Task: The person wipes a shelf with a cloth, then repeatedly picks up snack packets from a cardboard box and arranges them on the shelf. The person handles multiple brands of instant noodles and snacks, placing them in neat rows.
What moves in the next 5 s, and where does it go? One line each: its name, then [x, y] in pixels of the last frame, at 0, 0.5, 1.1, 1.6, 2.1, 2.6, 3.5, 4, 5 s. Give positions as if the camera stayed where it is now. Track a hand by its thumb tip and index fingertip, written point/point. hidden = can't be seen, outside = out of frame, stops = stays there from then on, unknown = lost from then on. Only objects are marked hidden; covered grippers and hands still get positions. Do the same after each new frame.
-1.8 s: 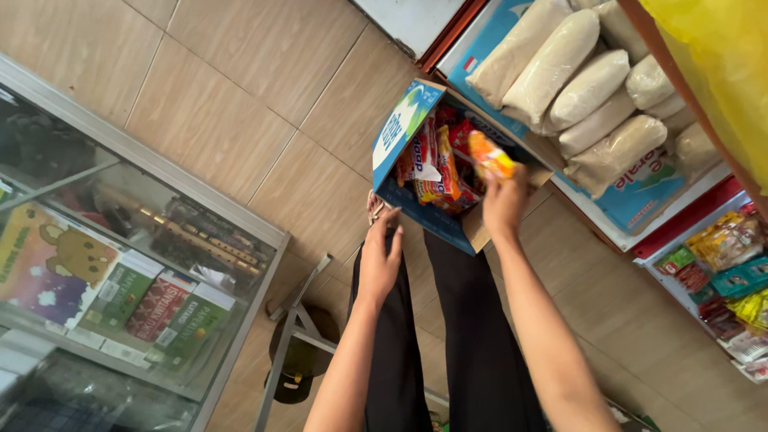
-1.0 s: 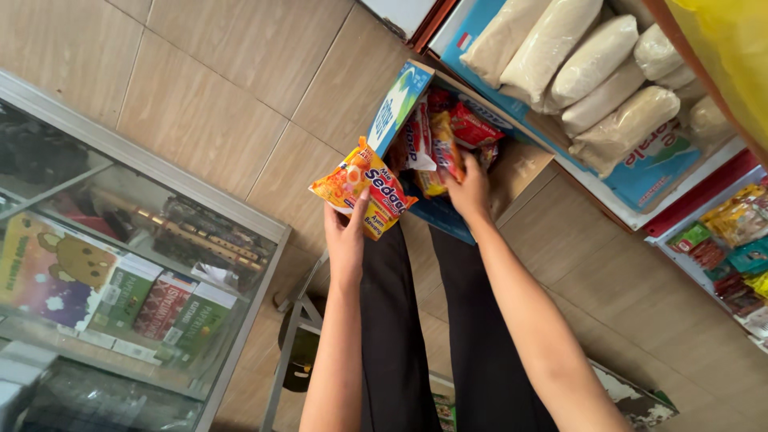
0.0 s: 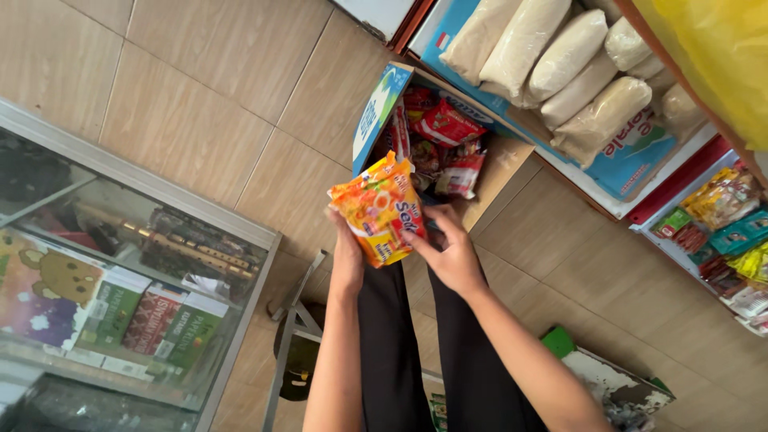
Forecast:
orange Mie Sedaap noodle packet: [350, 199] [322, 209] hidden hidden hidden hidden hidden hidden hidden
orange Mie Sedaap noodle packet: [384, 212] [350, 213] [335, 202] [326, 202] [323, 200] [326, 193] [351, 200] [345, 213] hidden
white and red Mie Sedaap noodle packet: [400, 132] [400, 132] [400, 132] [400, 132] hidden hidden [430, 163] [437, 164] hidden
white and red Mie Sedaap noodle packet: [461, 173] [454, 171] [444, 146] [431, 147] [422, 148] [443, 146] [459, 153] [469, 156] outside
left hand: [340, 211]/[360, 197] [361, 219]/[340, 199] [362, 211]/[313, 201] [351, 206]/[307, 200] [346, 204]/[307, 201] [350, 201]/[310, 197] [371, 206]/[330, 200] [362, 217]/[321, 209] unknown
right hand: [407, 235]/[414, 208] [443, 176]/[459, 149] [438, 193]/[438, 184] [397, 146]/[429, 119] [434, 148]/[449, 122] [383, 144]/[393, 137] [436, 176]/[475, 163] [430, 163]/[454, 148] unknown

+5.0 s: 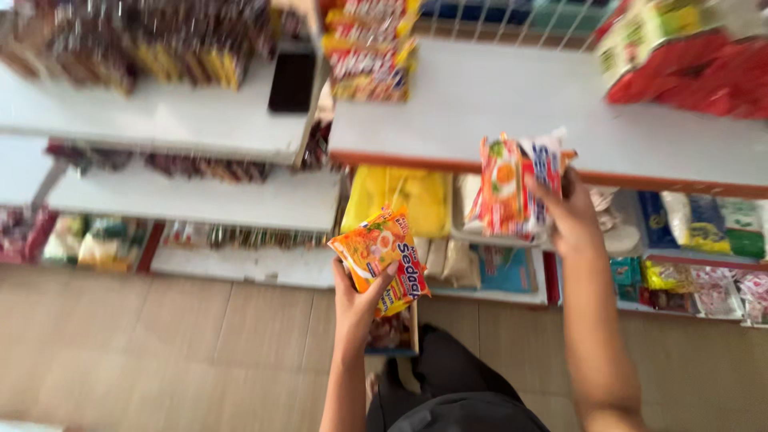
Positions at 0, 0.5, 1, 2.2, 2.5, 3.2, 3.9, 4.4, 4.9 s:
orange Mie Sedaap noodle packet: hidden [468, 207] hidden [313, 210] [311, 215] [330, 183] [355, 103] [355, 106] [375, 106]
orange Mie Sedaap noodle packet: [378, 254] [423, 184] [417, 179] [361, 89] [361, 83] [368, 89] stops
white and red Mie Sedaap noodle packet: [521, 184] [556, 124] [557, 119] [557, 119] [557, 119] [557, 119] [557, 119] [557, 119] [546, 121]
white and red Mie Sedaap noodle packet: [528, 216] [560, 156] [548, 140] stops
left hand: [391, 269]/[362, 247] [451, 199]/[418, 179] [431, 180]/[403, 169] [299, 218]/[301, 211] [299, 221]/[300, 213] [325, 203]/[318, 188] [376, 185]/[355, 146] [369, 186]/[357, 153] [387, 176]/[357, 142]
right hand: [533, 184]/[546, 166] [576, 114]/[592, 112] [451, 193]/[451, 158] [356, 120]/[354, 62] [353, 121]/[353, 56] [347, 203]/[343, 151] [371, 122]/[356, 77] [367, 119]/[361, 72] [537, 119]/[584, 88]

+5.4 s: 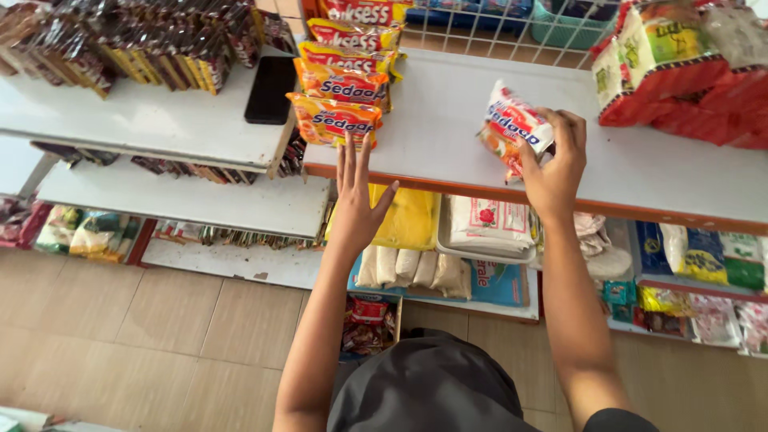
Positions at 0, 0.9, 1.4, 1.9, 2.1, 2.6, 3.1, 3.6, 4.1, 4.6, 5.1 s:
orange Mie Sedaap noodle packet: [336, 121] [336, 121] [336, 121] [336, 121] [319, 107] [305, 100] [302, 95] [315, 100] [323, 98] [324, 108] [335, 97]
white and red Mie Sedaap noodle packet: [516, 128] [433, 148] [435, 115] [350, 145] [329, 134] [331, 136] [329, 132] [334, 136] [337, 133] [338, 140] [339, 131]
left hand: [396, 186]/[363, 137] [312, 101]/[321, 67] [336, 130]/[348, 77] [317, 108]/[310, 60] [283, 105]/[268, 72] [269, 100]/[268, 83] [260, 91]/[278, 76] [249, 74]/[279, 63] [247, 70]/[285, 60] [307, 145]/[267, 86] [308, 139]/[255, 85]
right hand: [520, 144]/[540, 113] [441, 159]/[451, 131] [451, 133]/[465, 108] [364, 151]/[361, 128] [342, 143]/[339, 122] [318, 146]/[364, 107] [306, 143]/[333, 93] [307, 144]/[328, 104] [317, 144]/[337, 106] [315, 153]/[357, 93] [318, 148]/[378, 103]

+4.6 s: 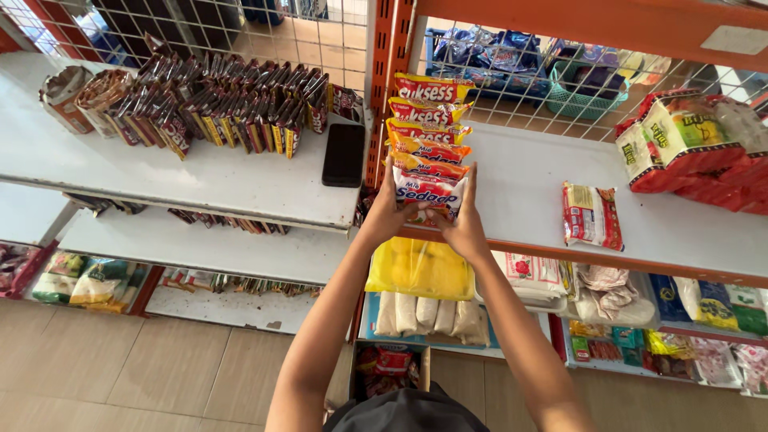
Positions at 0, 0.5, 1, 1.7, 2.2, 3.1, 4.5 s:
white and red Mie Sedaap noodle packet: [592, 216] [592, 216] [592, 216] [568, 217] [521, 232] [539, 241] [570, 241]
left hand: [422, 205]/[387, 153] [426, 200]/[385, 153] [515, 230]/[521, 199] [590, 273]/[591, 231] [547, 259]/[533, 235] [523, 240]/[526, 242] [551, 215]/[552, 210]
right hand: [429, 212]/[478, 164] [436, 208]/[499, 173] [587, 224]/[649, 209] [590, 229]/[616, 216] [599, 259]/[631, 229] [610, 251]/[593, 248] [590, 254]/[594, 236]

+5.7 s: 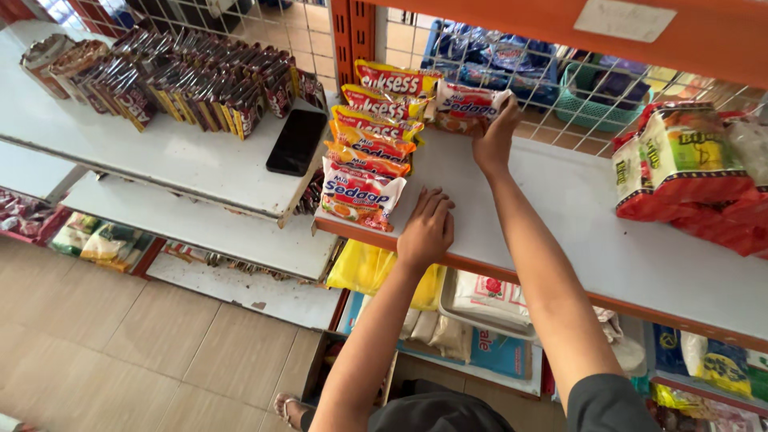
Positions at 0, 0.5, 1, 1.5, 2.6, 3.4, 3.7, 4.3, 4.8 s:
white and red Mie Sedaap noodle packet: [468, 108] [471, 105] [504, 121] stops
red noodle packet: hidden hidden hidden [318, 375] [333, 352] [301, 399] [295, 401] [297, 402] [303, 393]
pair of red and yellow noodle packets: hidden hidden hidden hidden [263, 356] [263, 356] [301, 351] [285, 358] [267, 374]
left hand: [447, 215]/[450, 206] [448, 213]/[450, 206] [448, 212]/[450, 205] [417, 293]/[416, 269] [324, 414]/[310, 387] [313, 409]/[311, 403] [305, 408]/[301, 406] [307, 409]/[300, 409] [321, 402]/[317, 392]
right hand: [477, 115]/[506, 93] [445, 142]/[443, 111] [445, 149]/[453, 115] [429, 297]/[432, 276] [350, 361]/[353, 336] [340, 362]/[338, 370] [353, 343]/[343, 332] [354, 368]/[357, 344] [358, 394]/[355, 372]

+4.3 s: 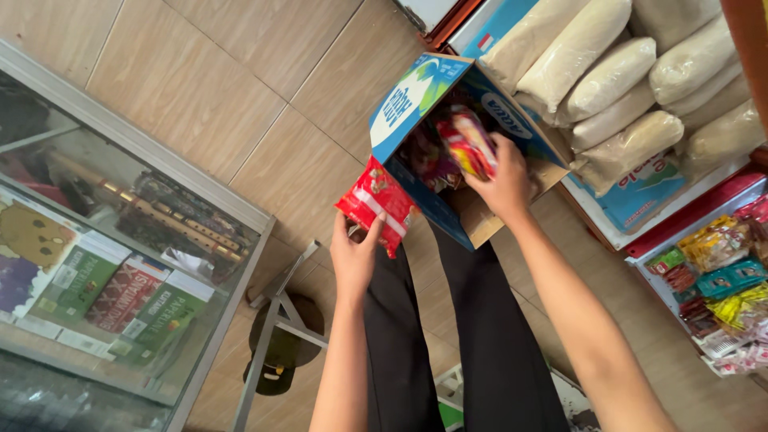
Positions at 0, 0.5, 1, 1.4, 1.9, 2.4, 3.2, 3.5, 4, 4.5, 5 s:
red noodle packet: [377, 206] [413, 211] [382, 227] [363, 224] [323, 242] outside hidden hidden hidden hidden hidden
pair of red and yellow noodle packets: [468, 144] [489, 234] [451, 264] [433, 244] [378, 285] hidden hidden hidden hidden hidden hidden
beige and orange Mie Sedaap noodle packet: hidden [524, 160] [524, 160] [510, 155] [479, 189] hidden hidden hidden hidden hidden hidden
left hand: [380, 216]/[359, 201] [424, 229]/[413, 199] [424, 276]/[384, 221] [416, 252]/[361, 219] [385, 261]/[327, 238] outside/[264, 367] unknown
right hand: [466, 174]/[495, 138] [500, 250]/[495, 198] [450, 278]/[435, 238] [497, 177]/[492, 155] [486, 193]/[495, 177] outside unknown

